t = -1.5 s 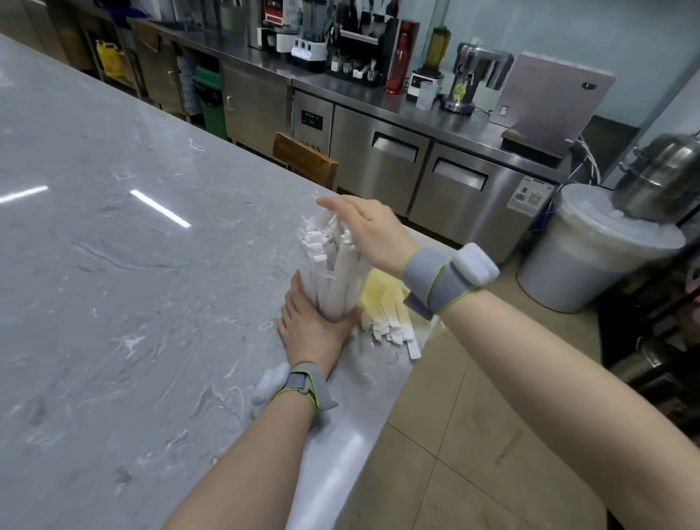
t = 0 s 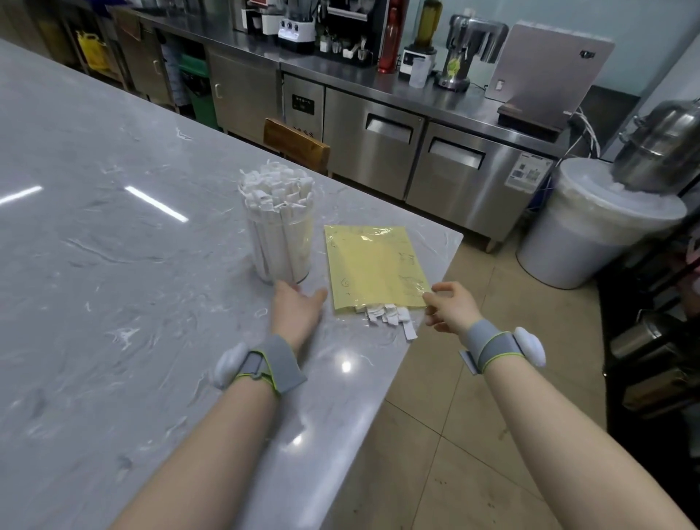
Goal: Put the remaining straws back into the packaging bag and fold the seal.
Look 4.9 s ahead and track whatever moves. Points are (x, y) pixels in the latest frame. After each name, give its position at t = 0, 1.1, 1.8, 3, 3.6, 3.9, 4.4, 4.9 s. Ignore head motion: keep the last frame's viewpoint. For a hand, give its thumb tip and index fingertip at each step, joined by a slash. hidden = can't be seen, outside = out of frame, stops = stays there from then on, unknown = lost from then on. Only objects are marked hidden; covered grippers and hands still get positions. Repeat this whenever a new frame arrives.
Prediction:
yellow plastic packaging bag: (374, 268) (430, 191) (392, 221) (388, 238) (375, 245) (384, 238) (398, 232) (386, 236)
small bunch of white wrapped straws: (390, 318) (438, 207) (406, 232) (386, 253) (382, 256) (392, 253) (399, 251) (378, 255)
left hand: (324, 288)/(289, 288) (378, 146)/(386, 139) (345, 165)/(353, 172) (334, 265)/(353, 260) (390, 219)/(392, 234) (381, 239)/(376, 266) (361, 257)/(361, 250) (362, 193)/(362, 189)
right hand: (424, 294)/(431, 289) (498, 160)/(501, 148) (460, 194)/(435, 178) (424, 202)/(403, 181) (414, 210)/(405, 192) (417, 211)/(408, 195) (444, 204)/(436, 194) (430, 207)/(440, 215)

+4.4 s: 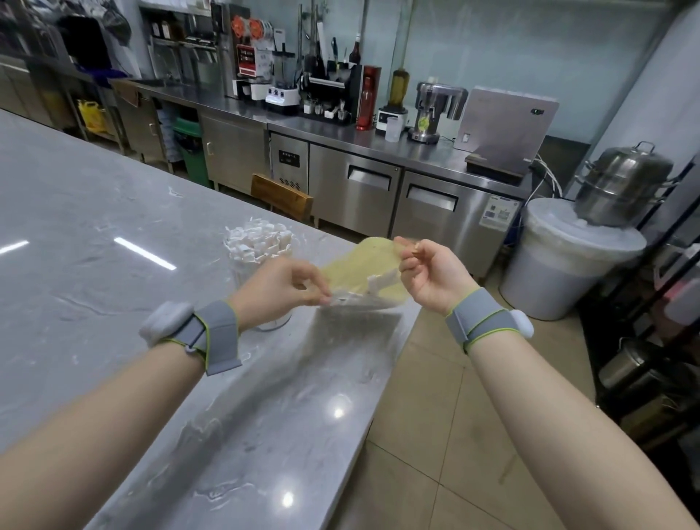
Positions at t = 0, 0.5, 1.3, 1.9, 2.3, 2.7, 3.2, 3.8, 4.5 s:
yellow plastic packaging bag: (363, 276) (354, 281) (353, 315) (352, 325) (354, 324) (355, 324) (349, 320) (361, 304) (383, 269)
small bunch of white wrapped straws: (366, 293) (349, 297) hidden hidden hidden hidden hidden hidden hidden
left hand: (334, 300)/(333, 294) (333, 243)/(332, 241) (313, 350)/(312, 354) (309, 358)/(308, 359) (306, 339)/(304, 346) (306, 363)/(315, 355) (330, 376)/(333, 344) (329, 331)/(339, 310) (358, 295)/(374, 275)
right hand: (406, 250)/(397, 242) (394, 252)/(402, 260) (399, 355)/(397, 354) (390, 360)/(390, 370) (393, 350)/(397, 372) (389, 355)/(403, 357) (397, 343)/(407, 341) (352, 339)/(356, 324) (396, 293)/(393, 281)

